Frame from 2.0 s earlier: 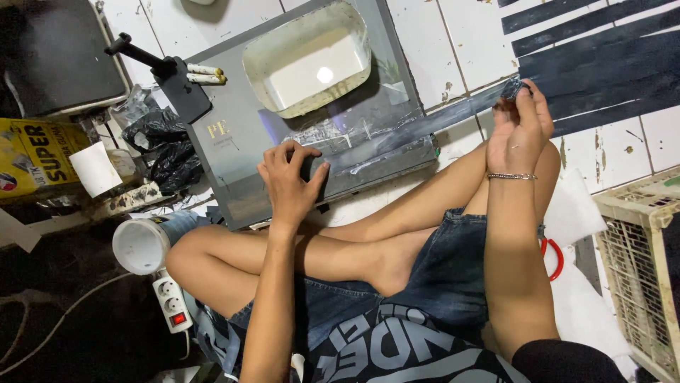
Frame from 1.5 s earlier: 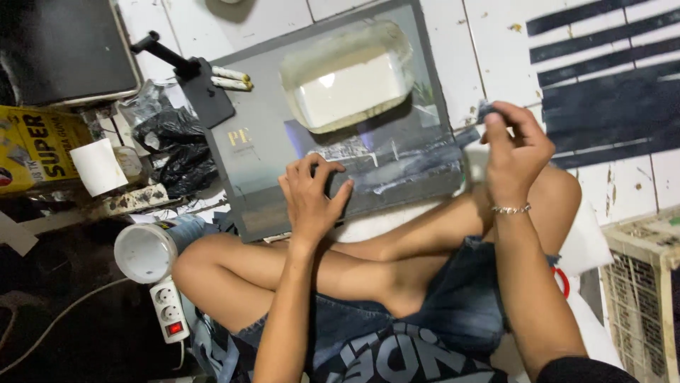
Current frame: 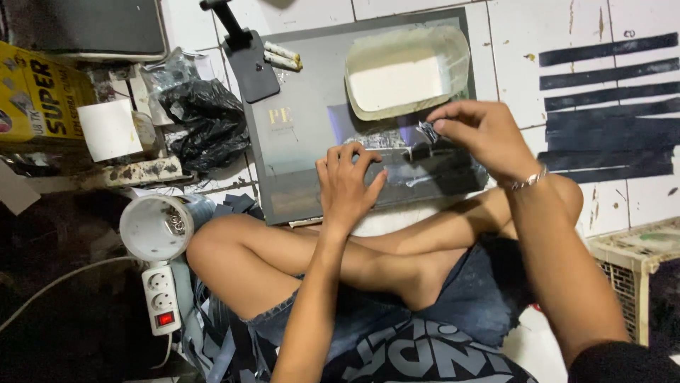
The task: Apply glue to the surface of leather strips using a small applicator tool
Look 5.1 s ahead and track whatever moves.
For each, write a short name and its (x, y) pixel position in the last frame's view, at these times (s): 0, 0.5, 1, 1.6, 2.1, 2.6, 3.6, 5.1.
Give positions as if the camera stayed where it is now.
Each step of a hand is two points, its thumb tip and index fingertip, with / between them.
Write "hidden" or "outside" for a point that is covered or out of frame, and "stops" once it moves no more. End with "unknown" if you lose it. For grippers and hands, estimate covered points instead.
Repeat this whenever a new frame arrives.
small dark glue applicator: (428, 131) (440, 153) (450, 173) (442, 170) (435, 169) (459, 190) hidden (402, 174)
left hand: (386, 175)/(378, 162) (384, 175)/(376, 162) (383, 175)/(376, 164) (383, 175)/(376, 163) (383, 174)/(378, 161) (447, 153)/(459, 167) (447, 156)/(443, 135) (443, 158)/(431, 148)
right hand: (436, 130)/(430, 118) (429, 173)/(426, 165) (453, 170)/(450, 165) (407, 166)/(402, 160) (433, 165)/(431, 161) (457, 190)/(461, 181) (397, 184)/(395, 176) (408, 178)/(402, 170)

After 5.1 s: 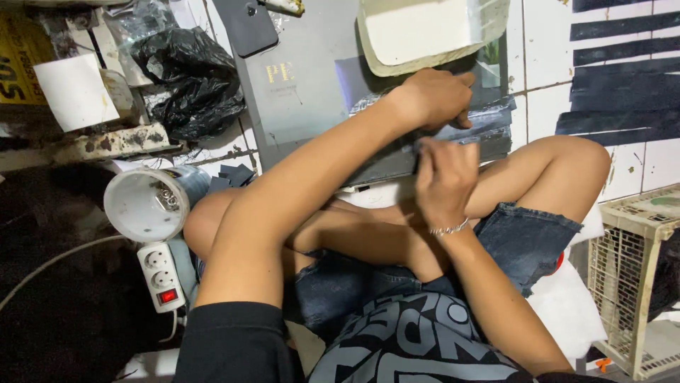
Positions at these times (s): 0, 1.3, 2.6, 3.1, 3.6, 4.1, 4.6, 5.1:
small dark glue applicator: (422, 146) (508, 129) (515, 119) (535, 110) (541, 106) (531, 104) (551, 110) (677, 111)
dark leather strip: (452, 130) (452, 130) (452, 130) (473, 127) (498, 143) (490, 156) (493, 152) (620, 128)
left hand: (462, 126)/(449, 114) (440, 133)/(468, 135) (400, 147)/(378, 138) (407, 148)/(405, 150) (455, 187)/(456, 189) (444, 208)/(445, 212) (394, 203)/(393, 199) (508, 157)/(502, 155)
right hand: (428, 150)/(422, 141) (504, 126)/(508, 124) (519, 123)/(517, 115) (543, 115)/(546, 107) (552, 111)/(554, 102) (542, 108)/(544, 98) (560, 120)/(563, 107) outside

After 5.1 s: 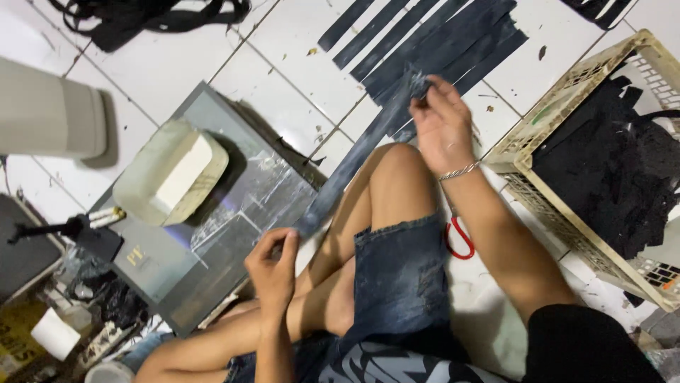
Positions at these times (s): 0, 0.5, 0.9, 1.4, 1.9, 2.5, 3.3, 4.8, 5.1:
small dark glue applicator: (419, 86) (412, 84) (408, 82) (403, 81) (395, 85) (324, 223) (284, 283) (296, 330) (331, 294)
dark leather strip: (358, 152) (447, 16) (446, 33) (445, 33) (425, 40) stops
dark leather strip: hidden hidden hidden hidden hidden hidden hidden (275, 367) (309, 340)
left hand: (294, 235)/(296, 232) (377, 70)/(379, 73) (373, 88)/(377, 88) (371, 84)/(374, 83) (345, 91)/(353, 97) (268, 286)/(280, 292) outside outside/(270, 368) (316, 368)/(301, 346)
right hand: (430, 92)/(431, 76) outside (425, 78)/(432, 68) (406, 82)/(411, 73) (399, 92)/(402, 83) (331, 226)/(327, 219) (288, 280)/(282, 274) (301, 326)/(291, 325) (338, 291)/(329, 284)

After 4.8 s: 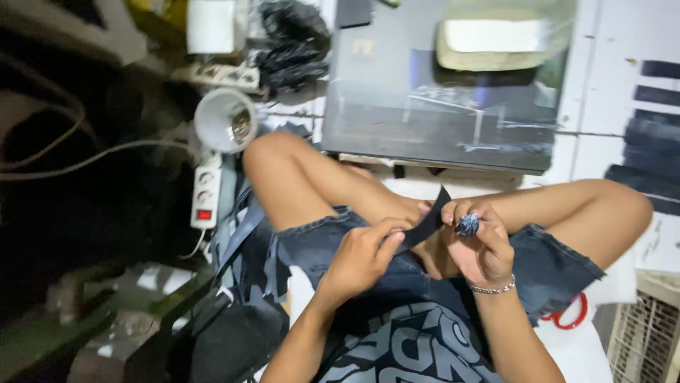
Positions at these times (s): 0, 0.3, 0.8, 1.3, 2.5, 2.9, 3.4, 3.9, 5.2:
small dark glue applicator: (467, 224) (502, 230) (514, 226) (514, 214) (572, 167) (543, 153) (581, 157) (559, 149) (607, 145)
dark leather strip: (416, 231) (443, 239) (446, 232) (446, 208) (476, 159) (466, 144) (462, 143) (455, 144) (444, 139)
left hand: (401, 235)/(412, 226) (435, 262)/(441, 237) (441, 246)/(425, 262) (440, 208)/(455, 204) (445, 161)/(443, 166) (407, 133)/(392, 147) (397, 131)/(384, 146) (387, 135)/(380, 142) (446, 139)/(447, 139)
right hand: (476, 227)/(470, 218) (514, 234)/(512, 222) (526, 232)/(524, 222) (528, 217)/(526, 206) (580, 174)/(584, 166) (550, 160)/(552, 155) (589, 160)/(590, 156) (564, 149)/(565, 145) (615, 147)/(619, 143)

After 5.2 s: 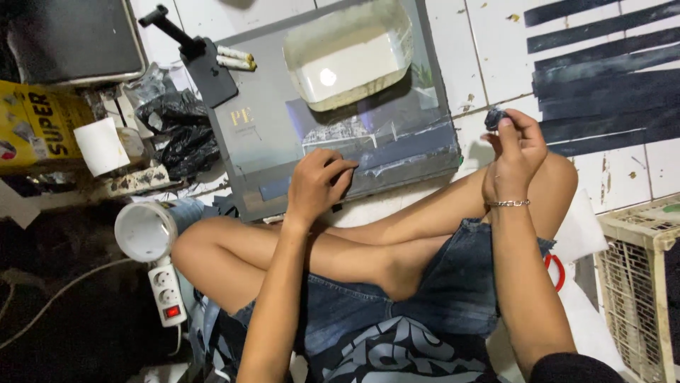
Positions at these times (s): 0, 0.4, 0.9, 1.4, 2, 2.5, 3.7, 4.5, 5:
small dark glue applicator: (494, 118) (368, 65) (332, 68) (350, 81) (367, 146) (419, 144) (448, 141) (410, 142) (429, 140)
left hand: (351, 168)/(352, 167) (348, 169)/(347, 169) (338, 167)/(339, 163) stops
right hand: (501, 118)/(504, 112) (377, 71)/(378, 57) (342, 61)/(335, 58) (354, 71)/(349, 70) (374, 147)/(368, 140) (424, 146)/(420, 139) (442, 142)/(439, 136) (426, 136)/(418, 132) (431, 136)/(425, 136)

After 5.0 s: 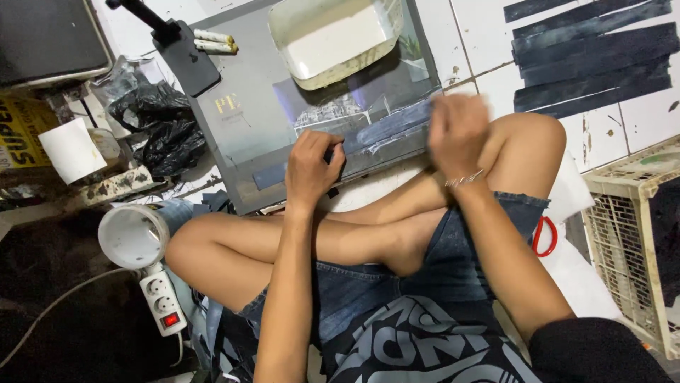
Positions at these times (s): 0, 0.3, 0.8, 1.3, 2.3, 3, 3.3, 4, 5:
small dark glue applicator: (428, 112) (440, 109) (460, 104) hidden hidden (465, 92) (365, 143) (480, 103) (469, 95)
dark leather strip: (351, 144) (351, 144) (351, 144) (351, 144) (351, 144) (351, 144) (351, 144) (351, 144) (379, 129)
left hand: (339, 146)/(341, 142) (338, 147)/(340, 143) (338, 145)/(340, 142) (340, 146)/(341, 144) (337, 146)/(338, 144) (336, 146)/(337, 143) (335, 146)/(336, 144) (336, 145)/(336, 145) (373, 130)/(372, 127)
right hand: (431, 107)/(425, 107) (433, 120)/(426, 117) (452, 106)/(449, 110) (427, 121)/(422, 118) (415, 111)/(410, 111) (456, 92)/(457, 87) (376, 141)/(369, 137) (476, 104)/(475, 99) (479, 94)/(477, 87)

